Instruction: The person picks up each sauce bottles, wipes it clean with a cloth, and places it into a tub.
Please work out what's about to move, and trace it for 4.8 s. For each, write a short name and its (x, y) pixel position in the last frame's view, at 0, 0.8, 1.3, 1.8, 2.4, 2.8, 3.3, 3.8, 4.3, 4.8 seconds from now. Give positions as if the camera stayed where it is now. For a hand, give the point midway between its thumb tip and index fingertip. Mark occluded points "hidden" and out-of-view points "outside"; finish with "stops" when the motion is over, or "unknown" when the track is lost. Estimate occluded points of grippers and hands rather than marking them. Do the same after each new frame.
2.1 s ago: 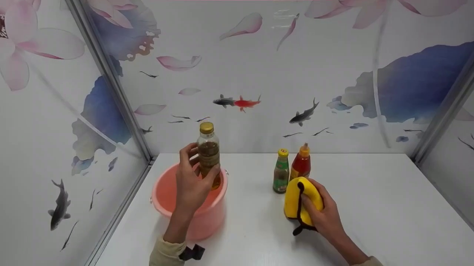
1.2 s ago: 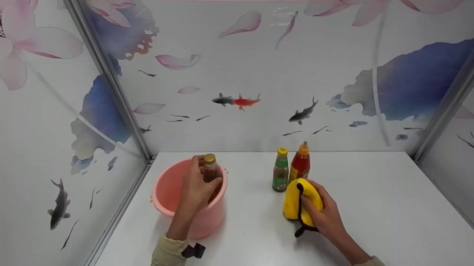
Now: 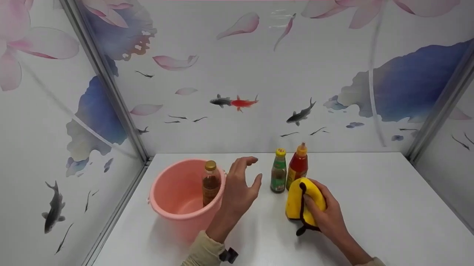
green-label sauce bottle with yellow cap: (278, 172) (278, 172) (279, 171) (277, 177) (274, 174) (282, 178) (287, 183) (291, 186) (284, 180) (286, 182)
yellow cloth with black trim: (304, 201) (305, 201) (304, 200) (301, 197) (300, 188) (299, 186) (302, 186) (304, 184) (300, 188) (301, 188)
left hand: (263, 168) (279, 171) (283, 173) (282, 176) (279, 173) (286, 176) (291, 183) (292, 184) (286, 180) (291, 184)
right hand: (309, 187) (310, 187) (309, 187) (307, 184) (306, 175) (299, 175) (301, 174) (303, 172) (298, 176) (299, 176)

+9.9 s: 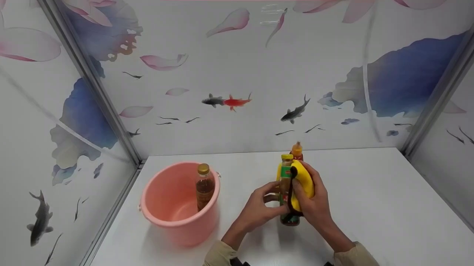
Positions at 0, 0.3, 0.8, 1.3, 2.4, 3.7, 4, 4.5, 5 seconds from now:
green-label sauce bottle with yellow cap: (287, 190) (286, 189) (281, 183) (279, 181) (285, 194) (278, 186) (284, 193) (281, 189) (275, 181)
yellow cloth with black trim: (301, 185) (301, 185) (297, 188) (295, 189) (298, 188) (293, 192) (298, 188) (297, 188) (292, 192)
left hand: (292, 192) (289, 190) (285, 186) (282, 184) (289, 194) (282, 187) (288, 191) (285, 189) (277, 180)
right hand: (299, 173) (299, 173) (295, 176) (292, 178) (296, 176) (291, 179) (295, 176) (294, 177) (289, 180)

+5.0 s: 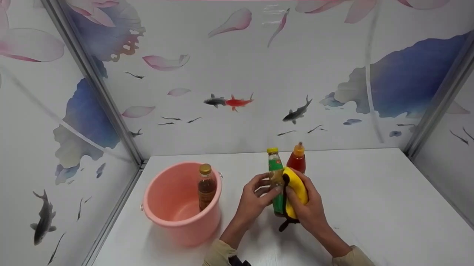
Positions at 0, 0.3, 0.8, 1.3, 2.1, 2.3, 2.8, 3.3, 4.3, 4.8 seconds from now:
green-label sauce bottle with yellow cap: (277, 182) (280, 185) (282, 188) (283, 188) (278, 181) (278, 182) (282, 189) (283, 191) (278, 182) (281, 186)
left hand: (279, 180) (282, 184) (286, 189) (287, 188) (279, 180) (281, 182) (286, 189) (288, 193) (281, 183) (284, 187)

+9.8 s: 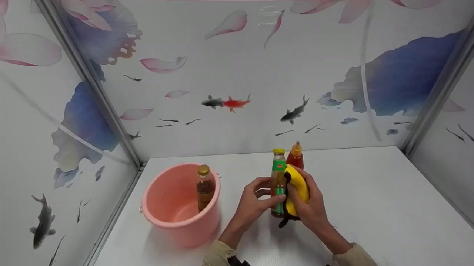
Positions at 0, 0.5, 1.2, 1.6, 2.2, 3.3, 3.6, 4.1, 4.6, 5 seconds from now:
green-label sauce bottle with yellow cap: (278, 183) (272, 175) (277, 184) (280, 187) (277, 183) (276, 181) (278, 186) (280, 188) (273, 179) (272, 180)
left hand: (282, 186) (274, 179) (281, 187) (284, 189) (280, 183) (278, 182) (282, 187) (284, 186) (274, 179) (275, 181)

